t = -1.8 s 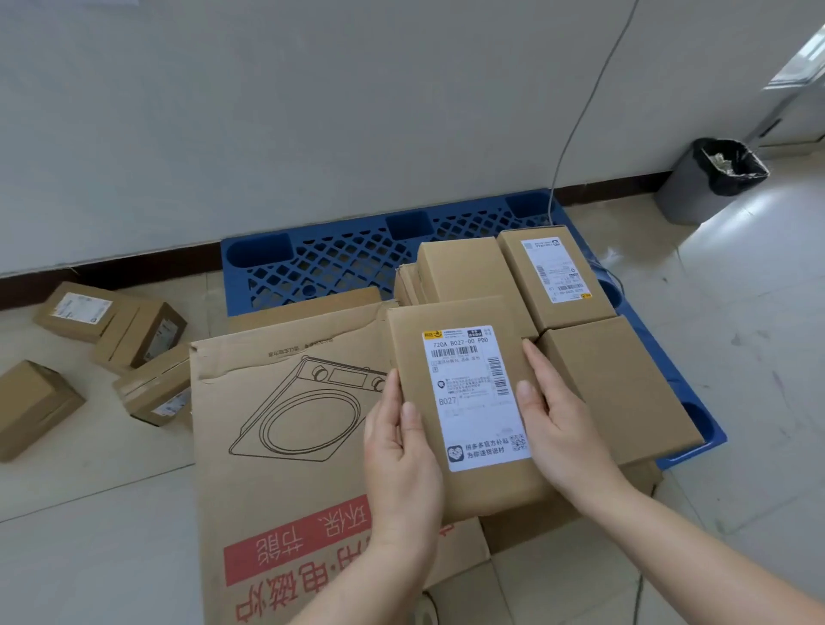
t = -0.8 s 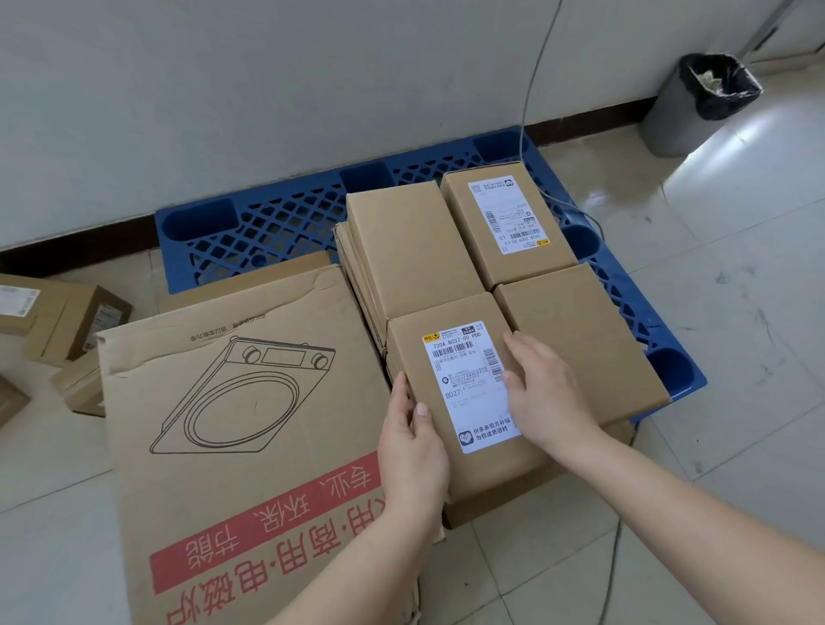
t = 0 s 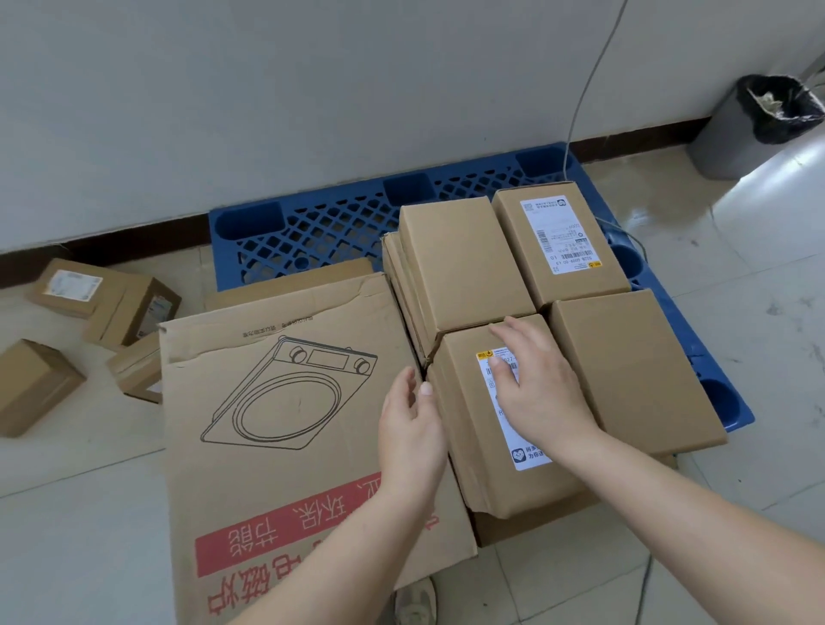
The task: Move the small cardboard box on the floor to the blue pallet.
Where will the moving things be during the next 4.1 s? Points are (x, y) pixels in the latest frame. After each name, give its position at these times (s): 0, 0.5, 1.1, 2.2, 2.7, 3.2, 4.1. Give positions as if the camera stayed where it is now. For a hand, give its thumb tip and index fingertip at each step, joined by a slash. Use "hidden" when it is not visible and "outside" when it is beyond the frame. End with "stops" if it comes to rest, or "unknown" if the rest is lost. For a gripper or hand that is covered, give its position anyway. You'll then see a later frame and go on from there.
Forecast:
small cardboard box with shipping label: (509, 412) (533, 387) stops
small cardboard box with shipping label: hidden (189, 401) (189, 401) (189, 401) (199, 403) (166, 419) (67, 419)
left hand: (423, 381)/(412, 359) (225, 354)/(241, 339) outside (73, 382)/(89, 377) (172, 401)/(171, 396) (141, 415)/(141, 403) (40, 417)/(36, 401)
right hand: (497, 354)/(489, 320) (295, 334)/(300, 296) outside (120, 352)/(143, 352) (201, 383)/(212, 363) (175, 398)/(182, 371) (99, 392)/(113, 366)

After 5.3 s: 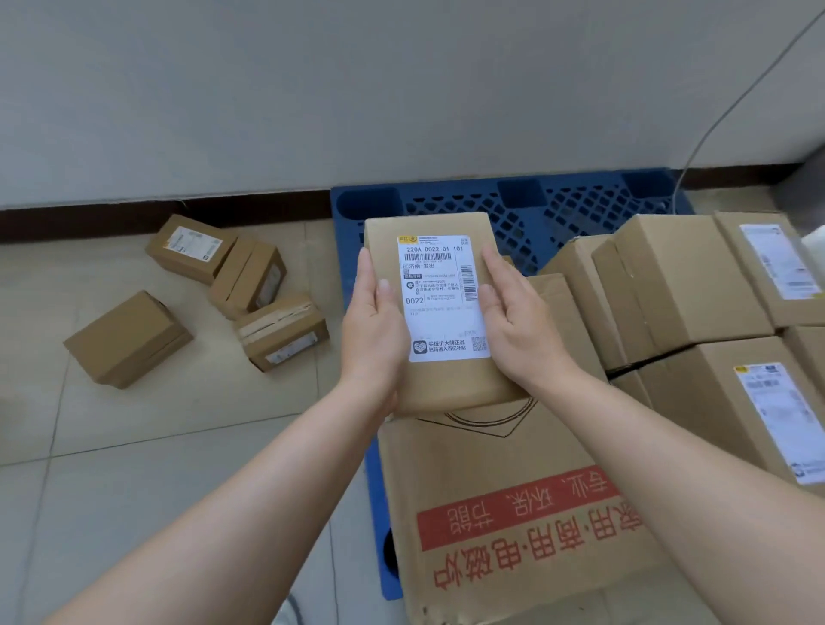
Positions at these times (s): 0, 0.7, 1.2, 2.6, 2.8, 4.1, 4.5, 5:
small cardboard box with shipping label: (438, 309) (549, 319) (542, 312) (589, 321) stops
small taped cardboard box: (281, 332) (281, 332) (281, 332) (281, 332) (281, 332) (263, 327) (288, 344) (274, 350)
left hand: (379, 280)/(360, 243) (543, 294)/(522, 266) (548, 286)/(527, 259) (246, 258)/(232, 241) (175, 263)/(171, 248) (231, 318)/(242, 324) (263, 338)/(274, 338) (255, 337)/(265, 335)
right hand: (483, 284)/(485, 242) (614, 300)/(610, 269) (603, 297)/(601, 273) (322, 248)/(333, 226) (254, 253)/(271, 234) (272, 312)/(287, 304) (278, 336)/(309, 321) (297, 335)/(309, 317)

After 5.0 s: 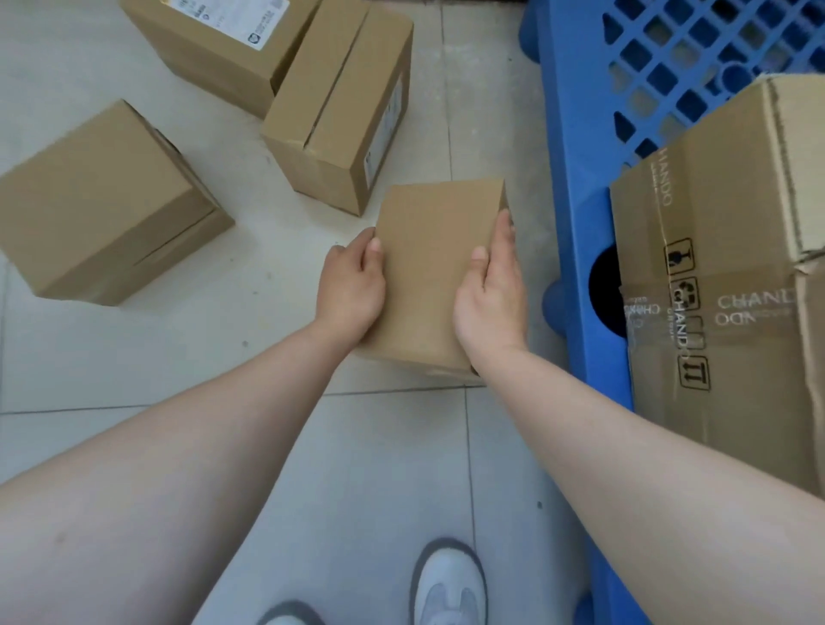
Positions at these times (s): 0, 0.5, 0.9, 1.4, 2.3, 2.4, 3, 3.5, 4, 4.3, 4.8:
small taped cardboard box: (432, 277) (472, 214) hidden hidden hidden hidden hidden hidden hidden hidden hidden
left hand: (375, 237)/(388, 233) (333, 134)/(305, 68) unknown
right hand: (483, 245)/(509, 205) (632, 128)/(689, 19) unknown

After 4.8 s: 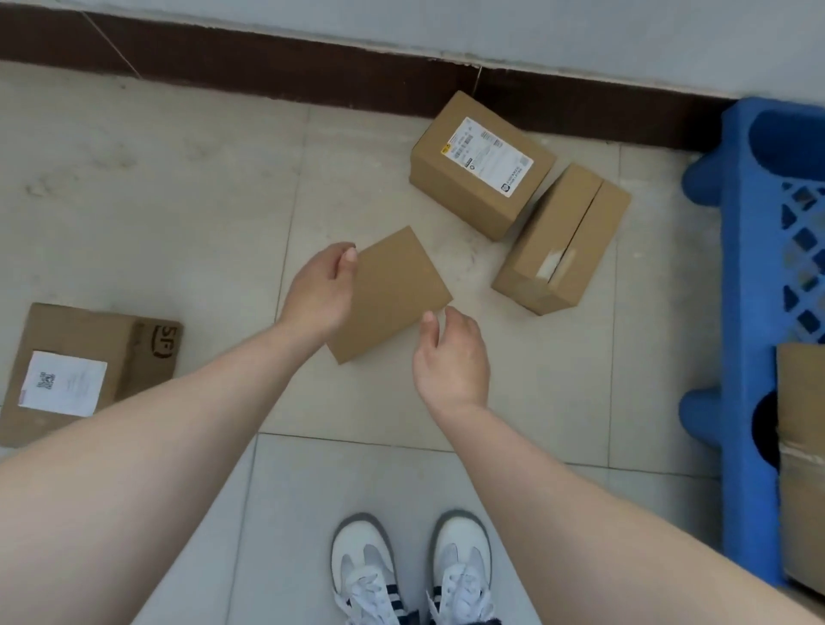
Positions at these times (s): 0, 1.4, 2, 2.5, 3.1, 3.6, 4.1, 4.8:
small plain cardboard box: (383, 294) (598, 313) hidden hidden hidden hidden hidden hidden
left hand: (348, 247)/(357, 247) (472, 262)/(433, 182) unknown
right hand: (433, 312)/(442, 317) (731, 266)/(760, 174) unknown

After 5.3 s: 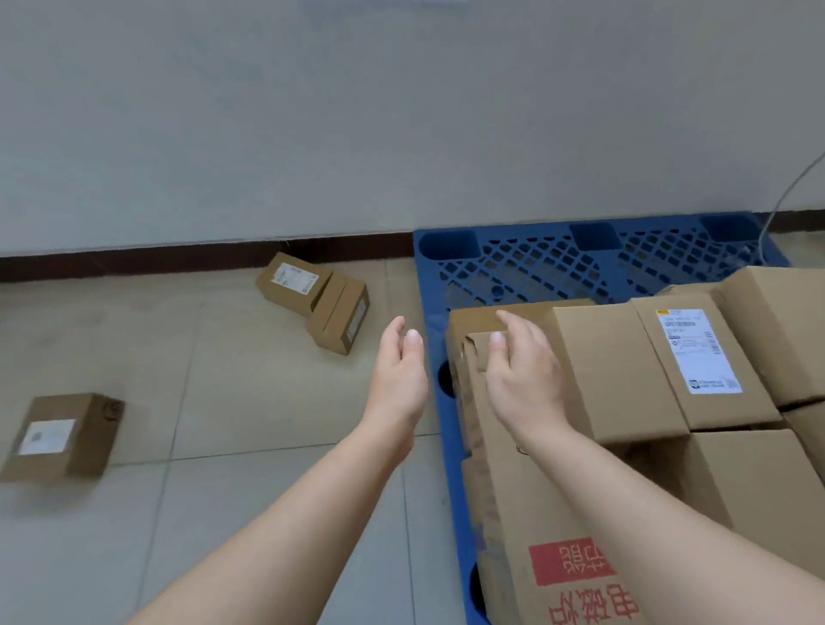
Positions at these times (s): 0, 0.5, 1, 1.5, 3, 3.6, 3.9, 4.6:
SF cardboard box with QR code label: (61, 438) (61, 438) (61, 438) (61, 438) (56, 381) (73, 325) (152, 321) (419, 363)
left hand: (408, 328)/(400, 311) (27, 348)/(42, 338) outside outside outside outside (81, 317)/(81, 292) (357, 348)/(349, 318)
right hand: (500, 330)/(500, 305) (118, 317)/(137, 297) outside outside/(13, 361) (69, 360)/(86, 339) (107, 299)/(130, 272) (194, 294)/(216, 266) (480, 331)/(490, 296)

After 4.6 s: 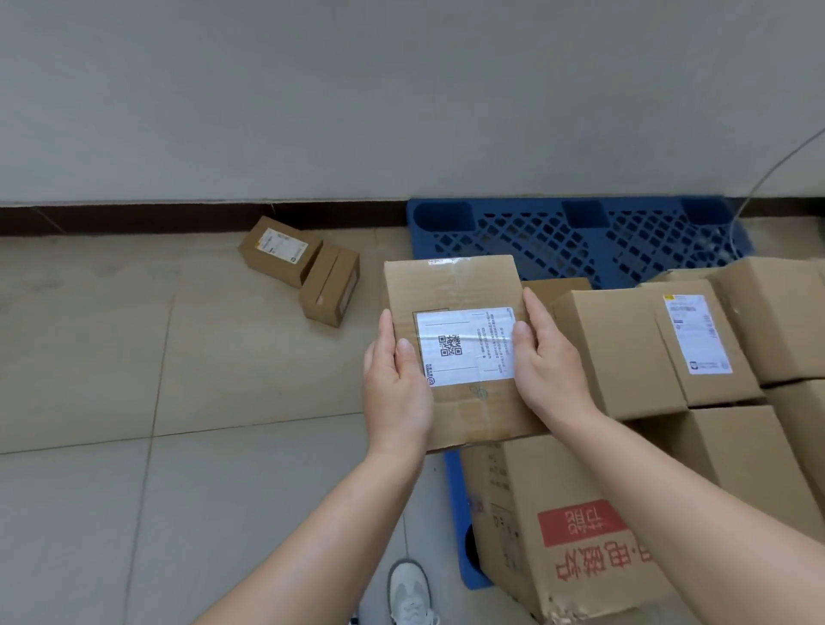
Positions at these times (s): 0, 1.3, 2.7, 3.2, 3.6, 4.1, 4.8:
SF cardboard box with QR code label: (462, 350) (718, 529) (683, 517) hidden hidden hidden hidden
left hand: (399, 335)/(385, 302) (644, 512)/(618, 472) (505, 372)/(501, 358) (314, 260)/(324, 251) (257, 232)/(271, 228) (268, 224)/(282, 223) (285, 271)/(296, 274)
right hand: (521, 318)/(528, 282) (745, 495)/(737, 455) (631, 367)/(621, 345) (442, 236)/(442, 226) (349, 191)/(352, 187) (322, 196)/(327, 195) (304, 263)/(315, 257)

